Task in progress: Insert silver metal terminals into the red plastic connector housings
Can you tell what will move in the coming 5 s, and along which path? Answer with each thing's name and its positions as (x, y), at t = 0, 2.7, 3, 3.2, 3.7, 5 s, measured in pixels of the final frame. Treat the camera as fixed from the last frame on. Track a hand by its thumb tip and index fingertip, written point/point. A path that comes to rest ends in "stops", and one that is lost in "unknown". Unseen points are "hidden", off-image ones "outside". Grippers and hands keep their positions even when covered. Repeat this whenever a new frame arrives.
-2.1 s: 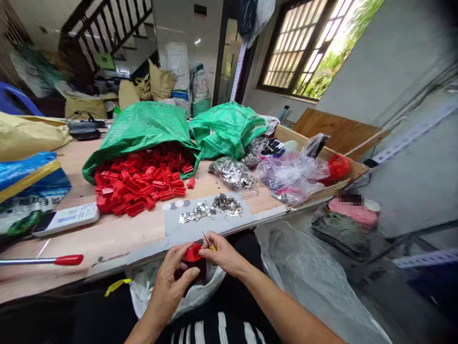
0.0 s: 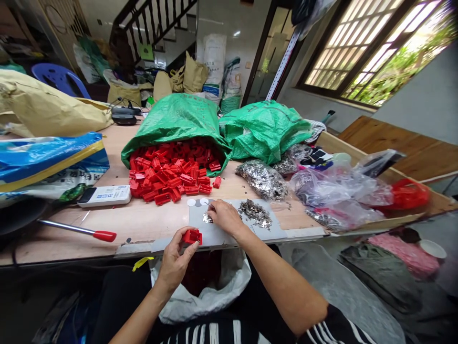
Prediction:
red plastic connector housing: (192, 236) hidden (202, 237) (201, 239) (198, 234) (198, 234)
small yellow-handled pick tool: hidden hidden (224, 239) (223, 237) (218, 241) (208, 240)

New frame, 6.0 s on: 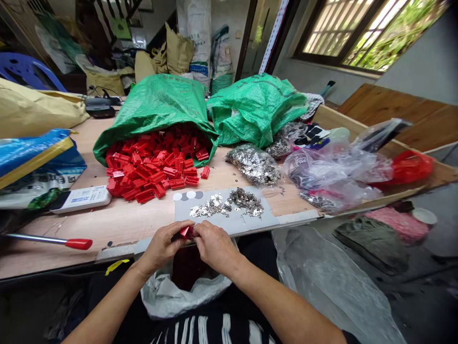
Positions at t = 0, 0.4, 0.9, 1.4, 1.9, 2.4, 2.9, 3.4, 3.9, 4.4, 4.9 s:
red plastic connector housing: (187, 232) (177, 241) (186, 251) (191, 254) (193, 251) (197, 263) hidden hidden hidden hidden hidden
red plastic connector housing: hidden hidden hidden hidden hidden hidden (191, 185) (190, 181) (186, 245) (186, 270) (185, 262)
small yellow-handled pick tool: (198, 242) (200, 246) hidden hidden hidden hidden (225, 223) (213, 232) (200, 241) (206, 241) (213, 241)
left hand: (188, 238)/(194, 223) (188, 245)/(185, 233) (180, 243)/(186, 242) (186, 244)/(191, 242) (189, 243)/(194, 242) (197, 257)/(192, 266) (196, 276)/(198, 266) (196, 280)/(200, 270) (186, 262)/(182, 235) (190, 267)/(187, 255) (189, 261)/(186, 245)
right hand: (198, 237)/(194, 236) (207, 254)/(201, 249) (199, 262)/(191, 241) (201, 257)/(196, 245) (198, 255)/(198, 247) (201, 273)/(200, 252) (218, 226)/(216, 218) (198, 186)/(195, 182) (195, 250)/(195, 243) (226, 234)/(225, 226) (230, 216)/(228, 215)

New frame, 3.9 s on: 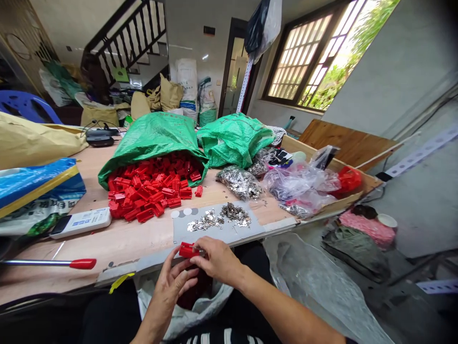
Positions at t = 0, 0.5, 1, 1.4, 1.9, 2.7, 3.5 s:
red plastic connector housing: (188, 250) (190, 271) (189, 264) (191, 256) (192, 259) (198, 269) (198, 273)
small yellow-handled pick tool: (198, 250) (204, 249) (210, 247) (216, 246) (208, 252) (216, 255) hidden
left hand: (188, 267)/(182, 248) (192, 273)/(188, 264) (191, 267)/(187, 254) (193, 262)/(189, 247) (196, 264)/(194, 248) (200, 276)/(200, 258) (203, 280)/(201, 266)
right hand: (194, 259)/(194, 253) (221, 243)/(220, 236) (223, 227)/(221, 227) (209, 246)/(209, 248) (204, 253)/(201, 255) (204, 262)/(209, 258) (208, 227)/(207, 224)

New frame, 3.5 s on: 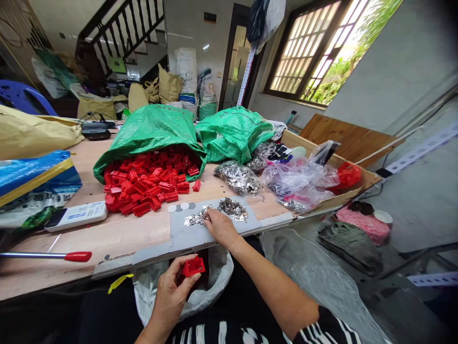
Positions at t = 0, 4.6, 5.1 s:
red plastic connector housing: (193, 267) (193, 262) (191, 237)
small yellow-handled pick tool: hidden (273, 212) (215, 235)
left hand: (198, 273)/(197, 259) (192, 259)/(189, 245) (190, 237)/(189, 220)
right hand: (205, 221)/(204, 219) (261, 205)/(261, 208) (205, 238)/(205, 239)

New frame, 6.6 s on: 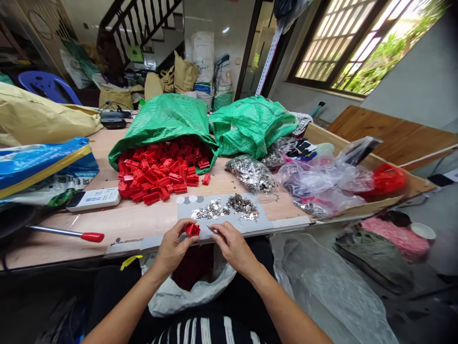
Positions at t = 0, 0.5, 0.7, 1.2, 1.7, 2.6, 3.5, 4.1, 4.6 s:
red plastic connector housing: (192, 229) (192, 228) (193, 229) (193, 229) (192, 229) (194, 230) (190, 246) (198, 253) hidden
small yellow-handled pick tool: (214, 231) (203, 235) (203, 235) (203, 235) (203, 234) hidden hidden hidden (228, 234)
left hand: (197, 236)/(196, 225) (196, 236)/(199, 222) (197, 236)/(200, 220) (198, 236)/(200, 224) (196, 237)/(198, 225) (197, 237)/(201, 224) (184, 237)/(189, 237) (194, 248)/(197, 246) (195, 272)/(195, 262)
right hand: (215, 235)/(208, 229) (208, 237)/(202, 235) (209, 238)/(202, 235) (207, 238)/(201, 237) (206, 237)/(203, 237) (203, 238)/(200, 238) (199, 247)/(192, 237) (199, 260)/(199, 248) (223, 241)/(220, 233)

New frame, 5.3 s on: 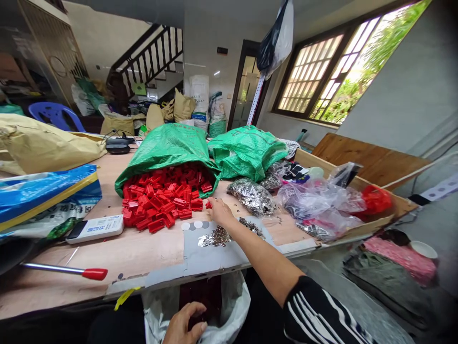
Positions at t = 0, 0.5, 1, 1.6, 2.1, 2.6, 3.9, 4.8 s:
red plastic connector housing: (209, 204) (215, 206) (211, 316) (205, 321) (201, 320) (207, 311) (205, 307) (206, 306)
small yellow-handled pick tool: hidden hidden (223, 306) (240, 240) (241, 241) hidden hidden (244, 244)
left hand: (205, 324)/(207, 311) (206, 318)/(207, 309) (204, 297)/(207, 288) (209, 304)/(204, 304) (207, 301)/(203, 295) (206, 303)/(203, 286) (204, 302)/(199, 287) (211, 305)/(198, 292)
right hand: (208, 210)/(208, 200) (214, 212)/(211, 208) (211, 319)/(206, 305) (238, 243)/(237, 240) (241, 245)/(238, 244) (235, 239)/(234, 237) (244, 237)/(243, 240) (241, 245)/(239, 245)

